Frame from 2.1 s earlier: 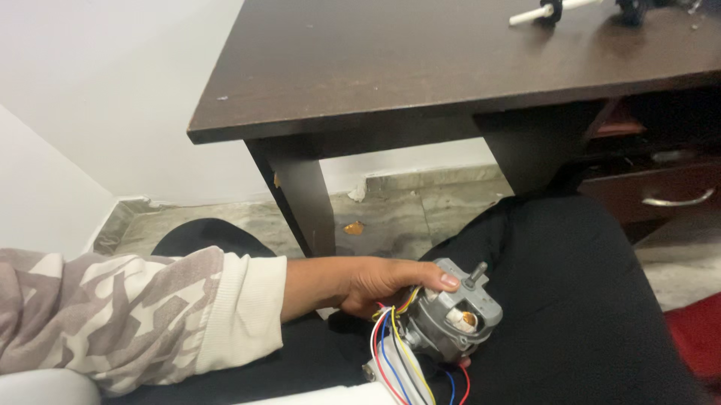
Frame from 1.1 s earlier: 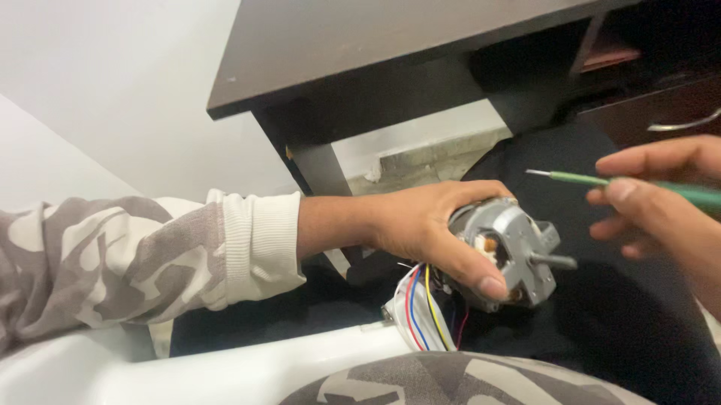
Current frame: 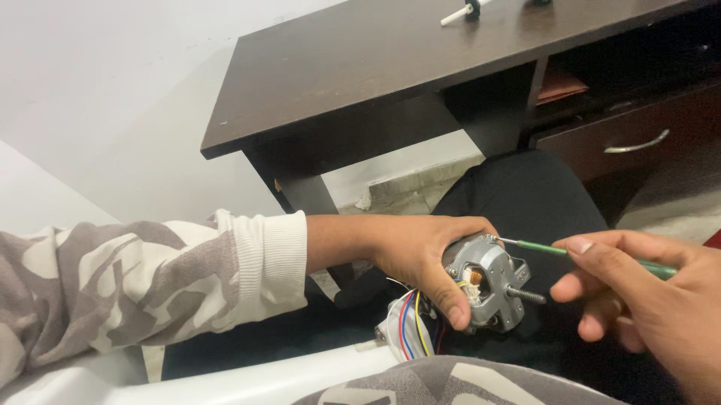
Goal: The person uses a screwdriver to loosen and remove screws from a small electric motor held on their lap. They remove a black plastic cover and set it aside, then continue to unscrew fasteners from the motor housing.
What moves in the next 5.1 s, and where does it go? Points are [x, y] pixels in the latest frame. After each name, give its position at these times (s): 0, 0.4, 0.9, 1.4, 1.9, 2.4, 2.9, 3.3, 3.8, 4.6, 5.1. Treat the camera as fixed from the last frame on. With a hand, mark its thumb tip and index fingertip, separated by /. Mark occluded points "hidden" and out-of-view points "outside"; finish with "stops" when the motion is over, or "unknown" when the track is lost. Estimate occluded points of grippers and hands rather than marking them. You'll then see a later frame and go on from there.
green screwdriver: [591, 258] [563, 248] [563, 252] [546, 246] [554, 260] [542, 258] [534, 259] [539, 257] [537, 255] [543, 251] [597, 261]
left hand: [465, 332]/[498, 258] [488, 330]/[490, 259] [492, 322]/[491, 260] [490, 332]/[488, 266] [483, 339]/[492, 273] [491, 341]/[495, 269] [498, 345]/[496, 282] [489, 342]/[493, 271] [485, 337]/[489, 263] [485, 338]/[488, 268] [479, 324]/[489, 256]
right hand: [581, 247]/[573, 257] [582, 238]/[574, 269] [589, 243]/[564, 264] [562, 244]/[561, 266] [565, 263]/[564, 268] [563, 255]/[562, 281] [558, 265]/[562, 269] [548, 263]/[557, 282] [563, 259]/[571, 279] [565, 246]/[582, 264] [567, 249]/[575, 250]

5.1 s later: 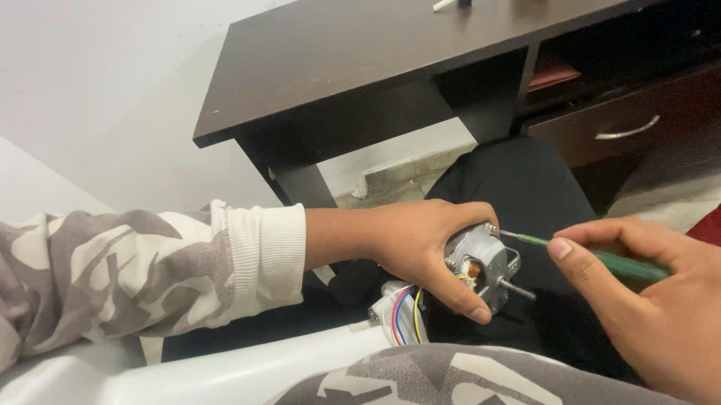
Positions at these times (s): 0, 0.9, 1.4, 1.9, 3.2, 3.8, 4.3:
small grey electric motor: [479, 269] [465, 264] [458, 265] stops
green screwdriver: [591, 256] [567, 254] [564, 251] [563, 252] [555, 254] [535, 247] [540, 253]
left hand: [475, 319]/[485, 252] [461, 318]/[442, 246] [444, 279]/[444, 244] [440, 281]/[460, 246] [446, 289]/[455, 233] [447, 291]/[453, 235] [450, 297]/[458, 235]
right hand: [563, 244]/[570, 245] [551, 244]/[551, 260] [558, 241]/[552, 252] [559, 241]/[553, 252] [562, 244]/[551, 256] [560, 244]/[541, 260] [559, 248]/[549, 259]

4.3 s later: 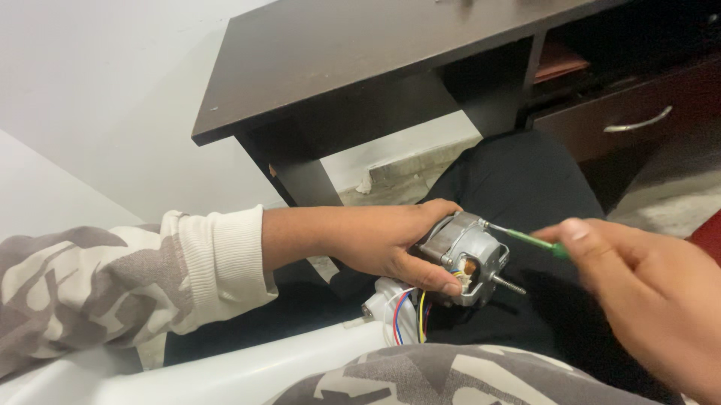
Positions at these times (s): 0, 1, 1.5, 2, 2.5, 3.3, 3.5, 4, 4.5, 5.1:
green screwdriver: [550, 246] [544, 239] [561, 241] [570, 240] [575, 240] [546, 245] [540, 242] [546, 241] [552, 246] [568, 252]
left hand: [455, 293]/[464, 228] [463, 291]/[462, 226] [459, 286]/[460, 220] [456, 290]/[464, 217] [458, 291]/[467, 216] [454, 294]/[466, 216] [464, 289]/[469, 211] [457, 294]/[467, 210] [462, 292]/[471, 212] [464, 296]/[470, 215]
right hand: [569, 242]/[558, 252] [563, 231]/[553, 255] [575, 228]/[564, 233] [547, 235]/[550, 227] [563, 238]/[570, 240] [553, 263]/[550, 249] [549, 261]/[549, 241] [559, 238]/[544, 259] [569, 241]/[558, 260] [565, 261]/[566, 247]

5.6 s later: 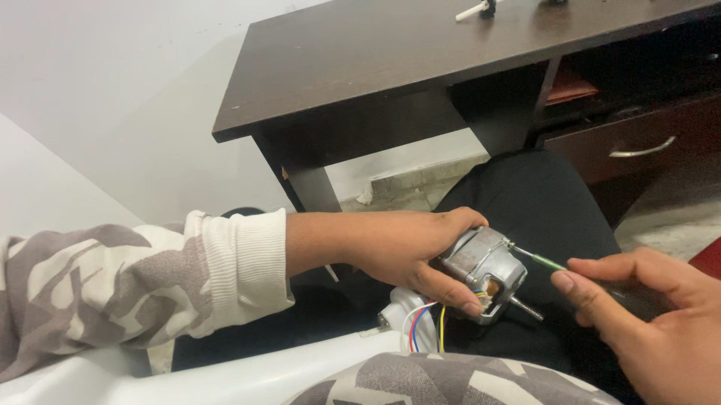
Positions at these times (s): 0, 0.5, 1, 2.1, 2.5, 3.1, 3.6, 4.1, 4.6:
small grey electric motor: [482, 273] [478, 272] [475, 273] [479, 270] [474, 264] [476, 264] [473, 264] stops
green screwdriver: [580, 277] [574, 273] [551, 267] [567, 262] [550, 255] [570, 253] [568, 245] [561, 248] [550, 253]
left hand: [475, 310]/[482, 233] [470, 309]/[486, 232] [464, 296]/[487, 233] [468, 305]/[481, 229] [461, 300]/[477, 222] [467, 299]/[479, 225] [465, 298]/[475, 228] stops
right hand: [573, 286]/[584, 282] [572, 270]/[571, 280] [573, 272]/[564, 280] [553, 269]/[569, 257] [568, 259]/[569, 288] [552, 262]/[558, 250] [560, 259]/[568, 249] [579, 227]/[566, 252] [551, 266]/[558, 250]

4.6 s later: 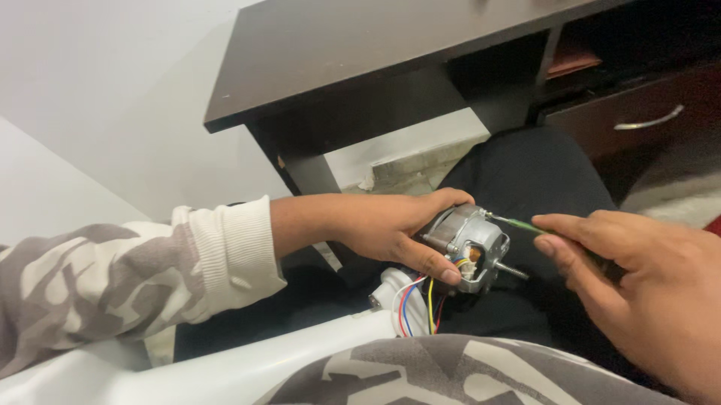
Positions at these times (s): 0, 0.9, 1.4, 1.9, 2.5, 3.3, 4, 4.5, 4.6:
green screwdriver: [546, 233] [543, 234] [546, 238] [570, 241] [568, 225] [519, 225] [554, 233] [541, 218] [550, 216]
right hand: [547, 246]/[554, 229] [551, 265]/[551, 240] [561, 234]/[553, 250] [580, 221]/[572, 245] [541, 222]/[554, 219] [544, 252]/[524, 220] [525, 241]/[546, 221] [539, 220]/[548, 236] [539, 224]/[549, 223]

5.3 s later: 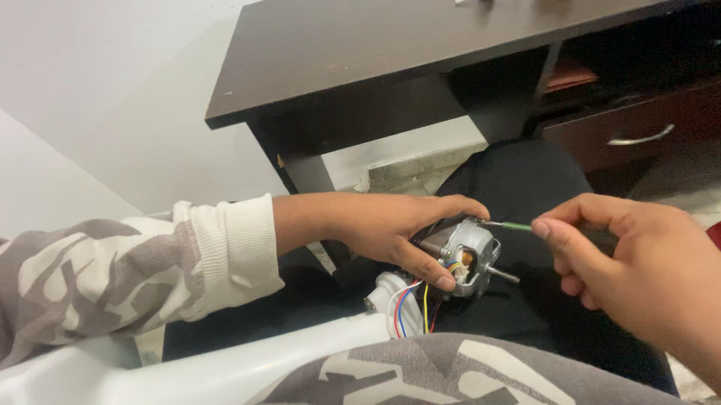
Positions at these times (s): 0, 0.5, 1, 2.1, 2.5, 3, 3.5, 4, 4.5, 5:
green screwdriver: [530, 228] [537, 244] [556, 245] [541, 229] [539, 229] [545, 246] [546, 239] [526, 237] [561, 226] [546, 224]
left hand: [451, 286]/[482, 219] [452, 290]/[485, 220] [453, 289]/[481, 225] [453, 290]/[485, 222] [449, 288]/[481, 219] [448, 290]/[485, 219] [451, 292]/[483, 218] [449, 292]/[482, 220] [454, 287]/[481, 222] [462, 276]/[472, 215]
right hand: [550, 234]/[557, 242] [550, 239]/[550, 254] [528, 249]/[537, 233] [564, 215]/[566, 249] [545, 222]/[559, 240] [554, 233]/[544, 271] [534, 233]/[539, 235] [526, 247]/[524, 234] [540, 227]/[552, 234] [515, 222]/[548, 238]

